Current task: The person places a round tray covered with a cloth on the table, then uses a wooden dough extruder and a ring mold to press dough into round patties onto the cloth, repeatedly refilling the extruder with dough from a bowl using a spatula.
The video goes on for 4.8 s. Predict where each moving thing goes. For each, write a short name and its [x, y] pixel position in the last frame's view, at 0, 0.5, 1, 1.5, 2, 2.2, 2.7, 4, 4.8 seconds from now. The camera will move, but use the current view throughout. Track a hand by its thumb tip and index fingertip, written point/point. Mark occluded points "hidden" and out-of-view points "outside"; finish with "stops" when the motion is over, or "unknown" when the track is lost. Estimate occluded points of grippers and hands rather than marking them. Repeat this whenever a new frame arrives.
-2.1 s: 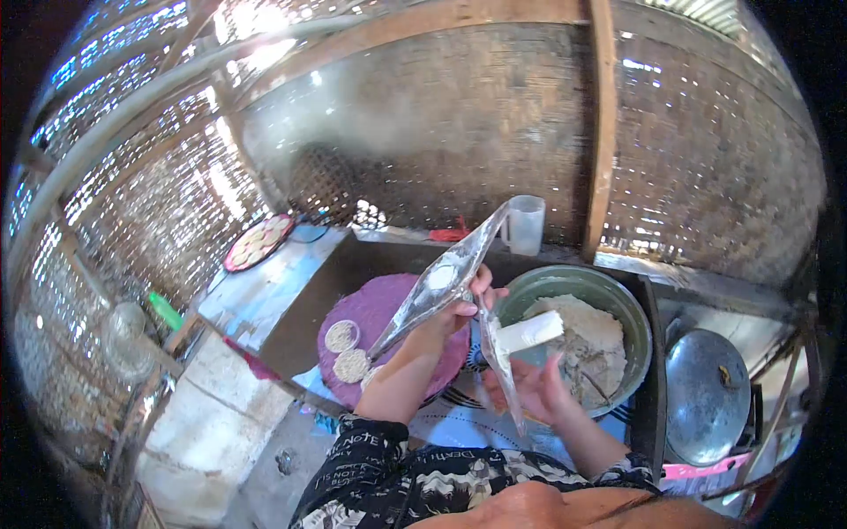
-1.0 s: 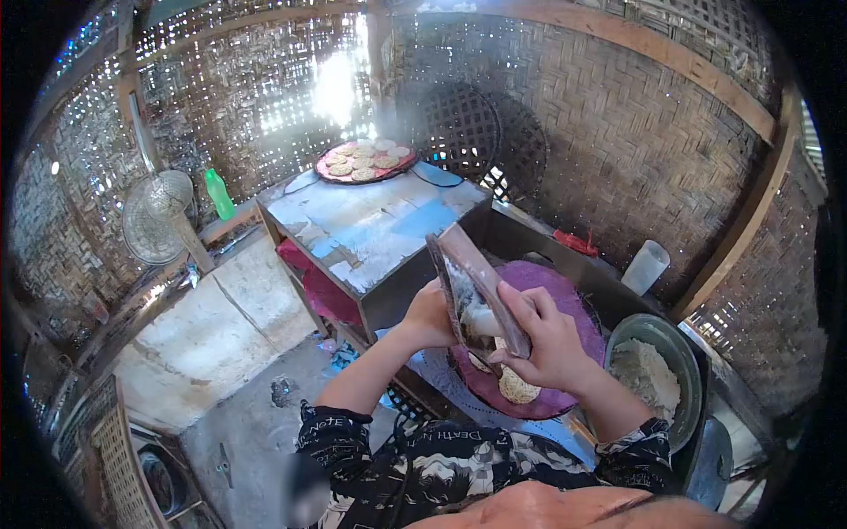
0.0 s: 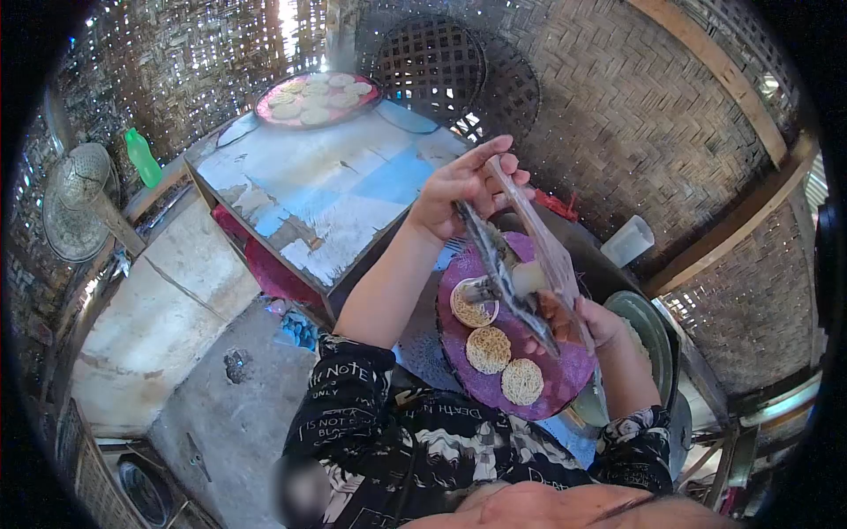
dark wooden extruder base with metal barrel: [503, 276] [491, 277] [504, 294] [503, 298] [448, 279] [430, 288] [436, 292] [435, 301] [483, 353]
wooden extruder plunger with white piston: [545, 255] [511, 257] [522, 279] [523, 284] [449, 249] [397, 256] [400, 259] [401, 273] [454, 334]
white ring mold: [474, 302] [474, 302] [474, 302] [474, 302] [474, 302] [474, 302] [474, 302] [536, 300] [561, 365]
left hand: [462, 173]/[503, 142] [423, 165]/[451, 184] [435, 188]/[454, 212] [427, 186]/[461, 205] [460, 264]/[462, 250] [421, 258]/[421, 245] [420, 252]/[436, 248] [431, 278]/[429, 262] [486, 341]/[488, 331]
right hand: [580, 296]/[527, 305] [536, 281]/[521, 307] [546, 304]/[535, 324] [543, 312]/[534, 323] [501, 319]/[519, 275] [491, 334]/[511, 290] [483, 335]/[498, 288] [561, 304]/[565, 304] [583, 364]/[585, 365]

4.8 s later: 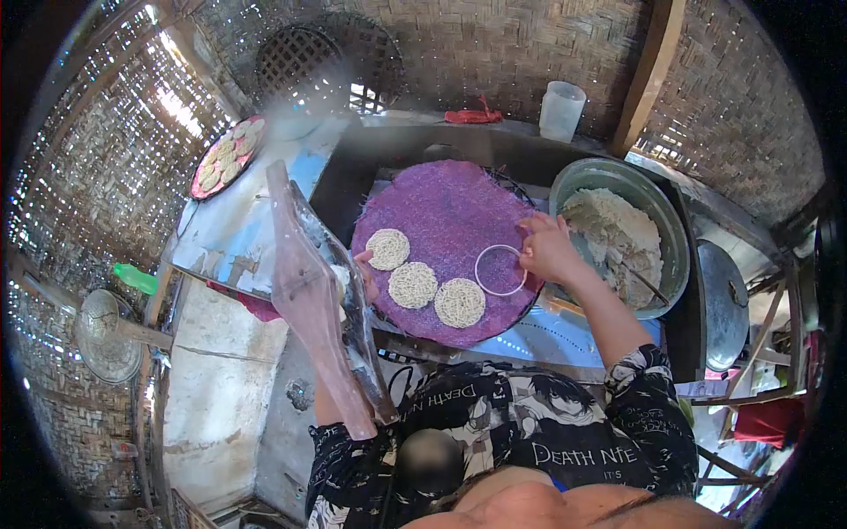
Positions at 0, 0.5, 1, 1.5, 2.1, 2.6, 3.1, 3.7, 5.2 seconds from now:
dark wooden extruder base with metal barrel: [347, 294] [480, 239] [521, 254] [493, 253] [503, 264] [503, 259] [490, 223] [291, 331] [319, 331]
wooden extruder plunger with white piston: [306, 288] [517, 224] [541, 232] [504, 232] [522, 250] [523, 249] [501, 202] [268, 336] [292, 328]
round dough patty: [386, 249] [386, 249] [386, 249] [386, 249] [386, 249] [386, 249] [386, 249] [386, 249] [373, 264]
left hand: [337, 283]/[347, 273] [494, 256]/[477, 229] [418, 166]/[459, 156] [379, 176]/[418, 166] [400, 194]/[439, 191] [407, 188]/[442, 186] [495, 235]/[488, 205] [282, 308]/[272, 305] [315, 305]/[303, 303]
right hand: [527, 259]/[533, 259] [546, 259]/[513, 295] [572, 235]/[560, 276] [531, 241]/[537, 272] [550, 257]/[561, 282] [551, 260]/[561, 278] [536, 223]/[523, 227] [412, 228]/[417, 223] [373, 276]/[365, 260]

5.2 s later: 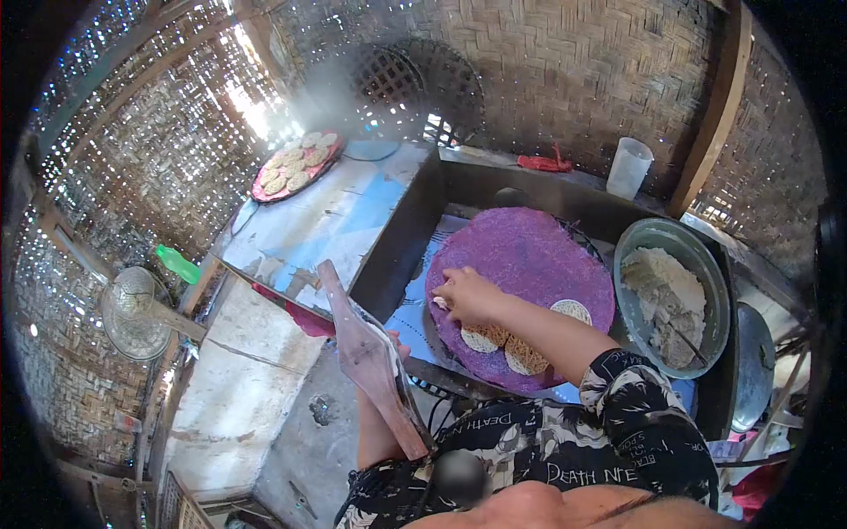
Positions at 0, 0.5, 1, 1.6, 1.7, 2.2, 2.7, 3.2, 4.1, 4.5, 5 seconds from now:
dark wooden extruder base with metal barrel: [396, 364] [394, 369] [399, 382] [564, 346] [640, 328] [717, 347] [713, 278] [679, 266] [665, 283] [666, 291] [666, 295]
wooden extruder plunger with white piston: [367, 357] [367, 363] [371, 377] [572, 332] [656, 325] [761, 353] [745, 286] [700, 298] [688, 312] [688, 319] [676, 318]
long wooden spatula: [686, 340] [686, 340] [686, 340] hidden hidden hidden hidden [705, 336] [717, 331] [705, 336] [704, 344]
round dough patty: [447, 302] [461, 276] [469, 262] hidden hidden hidden hidden hidden hidden hidden hidden
left hand: [396, 338]/[382, 333] [376, 341]/[372, 336] [410, 363]/[396, 354] [580, 330]/[577, 317] [660, 332]/[656, 322] [702, 355]/[703, 345] [725, 288]/[729, 271] [693, 286]/[681, 261] [682, 295]/[669, 277] [678, 295]/[670, 274] [671, 308]/[667, 275]
right hand: [448, 314]/[440, 296] [464, 260]/[457, 259] [461, 255]/[458, 253] [698, 284]/[695, 278] [707, 290]/[704, 267] [756, 353]/[770, 321] [755, 309]/[752, 288] [717, 337]/[711, 334] [733, 329]/[730, 327] [714, 337]/[714, 337] [722, 345]/[722, 340]

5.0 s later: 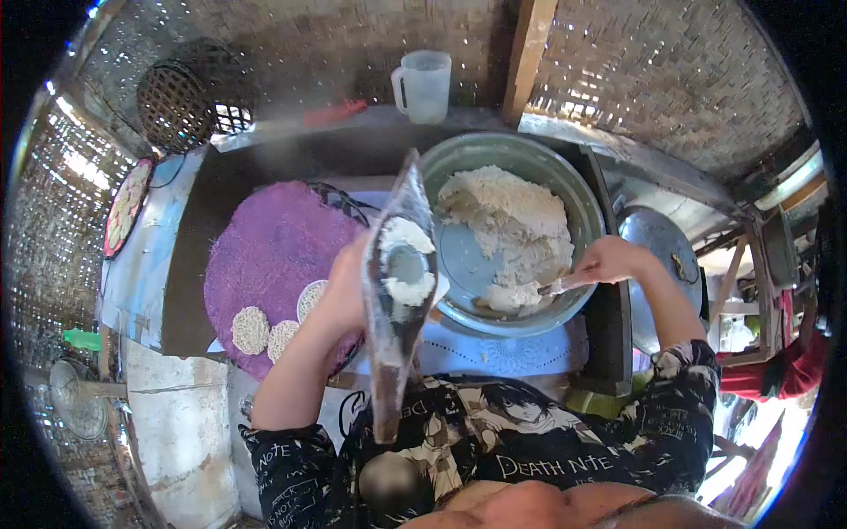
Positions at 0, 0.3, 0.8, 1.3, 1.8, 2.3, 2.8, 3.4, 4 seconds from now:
dark wooden extruder base with metal barrel: [404, 264] [438, 280] [438, 260] [405, 234] [427, 240] [426, 243] [403, 233] [416, 234] [403, 232]
wooden extruder plunger with white piston: [431, 294] [402, 346] [411, 327] [419, 311] [429, 318] [421, 322] [421, 312] [422, 313] [423, 321]
long wooden spatula: [556, 287] [578, 257] [558, 207] [566, 191] [541, 201] [552, 196] [565, 204] [542, 194] [540, 201]
left hand: [414, 283]/[404, 233] [448, 286]/[447, 242] [452, 267]/[443, 227] [423, 236]/[422, 215] [440, 258]/[438, 224] [443, 252]/[439, 223] [432, 252]/[433, 219] [438, 247]/[431, 218] [441, 259]/[435, 212]
right hand: [582, 288]/[586, 277] [620, 280]/[601, 256] [544, 260]/[539, 241] [604, 220]/[614, 206] [518, 264]/[532, 256] [580, 237]/[594, 229] [633, 237]/[644, 222] [581, 242]/[591, 225] [582, 249]/[597, 226]

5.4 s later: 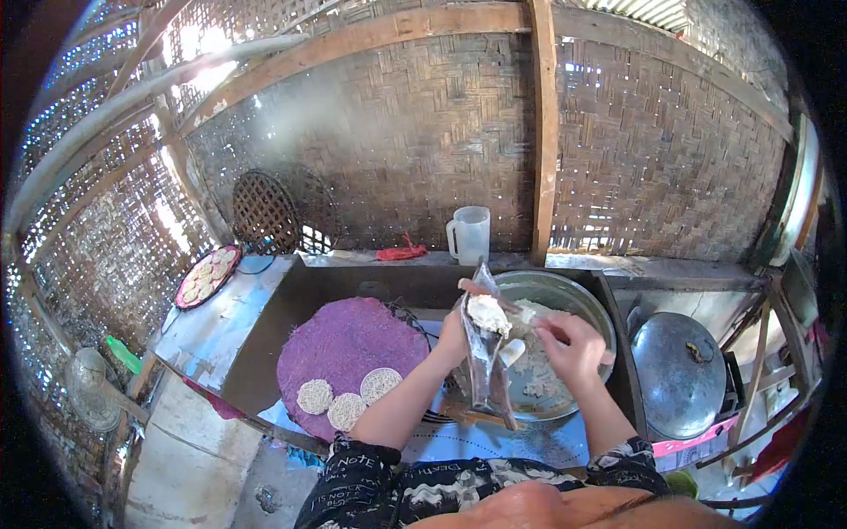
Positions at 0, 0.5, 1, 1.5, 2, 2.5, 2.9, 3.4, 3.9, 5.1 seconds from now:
dark wooden extruder base with metal barrel: [482, 327] [484, 322] [448, 317] [380, 328] [370, 369] [334, 367] [267, 400] [268, 414] [280, 413] [261, 367]
wooden extruder plunger with white piston: [498, 372] [497, 378] [469, 372] [457, 396] [430, 351] [321, 345] [238, 391] [237, 405] [252, 408] [284, 354]
white ring mold: [381, 386] [381, 386] [381, 386] [381, 386] [381, 386] [381, 386] [381, 386] [384, 388] [384, 386] [359, 375]
long wooden spatula: [532, 319] [533, 325] [530, 344] [550, 374] stops
left hand: [475, 305]/[487, 301] [488, 328]/[488, 313] [464, 322]/[464, 303] [416, 360]/[423, 340] [389, 394]/[386, 367] [351, 383]/[346, 358] [250, 388]/[266, 377] [255, 386]/[272, 383] [262, 389]/[281, 388] [285, 382]/[277, 359]
right hand: [543, 328]/[553, 319] [539, 332]/[550, 327] [546, 357]/[553, 348] [519, 363]/[443, 392] [414, 398]/[432, 318] [324, 399]/[320, 331] [387, 365]/[396, 365] [391, 368]/[402, 368] [389, 366]/[398, 365] [314, 363]/[319, 357]

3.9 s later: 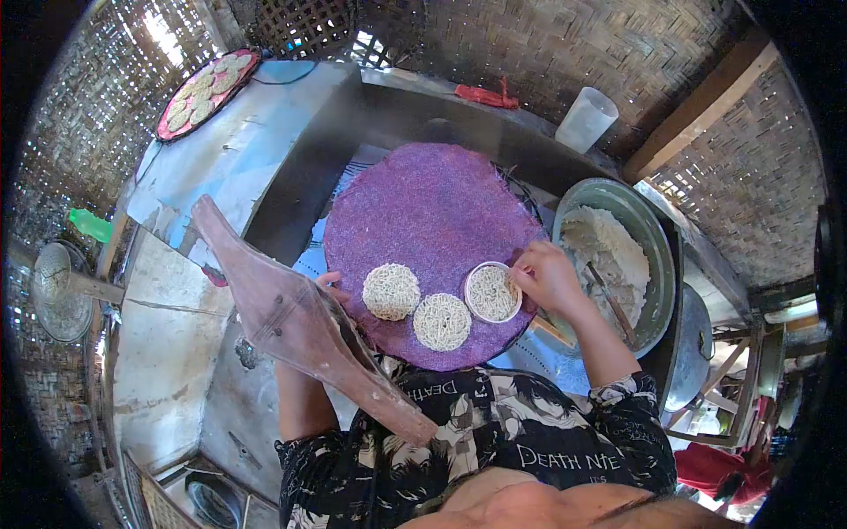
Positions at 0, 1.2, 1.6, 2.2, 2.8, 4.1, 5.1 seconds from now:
dark wooden extruder base with metal barrel: [339, 324] [330, 267] [426, 264] [452, 260] [456, 243] [362, 256] [307, 315]
wooden extruder plunger with white piston: [291, 317] [381, 246] [491, 218] [484, 224] [473, 214] [329, 235] [267, 297]
white ring mold: [494, 292] [445, 259] [445, 259] [445, 259] [445, 259] [440, 261] [508, 240]
left hand: [314, 289]/[334, 275] [382, 299]/[363, 253] [334, 168]/[394, 75] [341, 145]/[388, 129] [333, 136]/[381, 124] [337, 207]/[354, 211] [275, 273]/[323, 262]
right hand: [516, 273]/[525, 272] [471, 290]/[442, 255] [564, 257]/[485, 283] [533, 242]/[509, 281] [513, 242]/[511, 258] [473, 244]/[480, 244] [546, 240]/[549, 238]

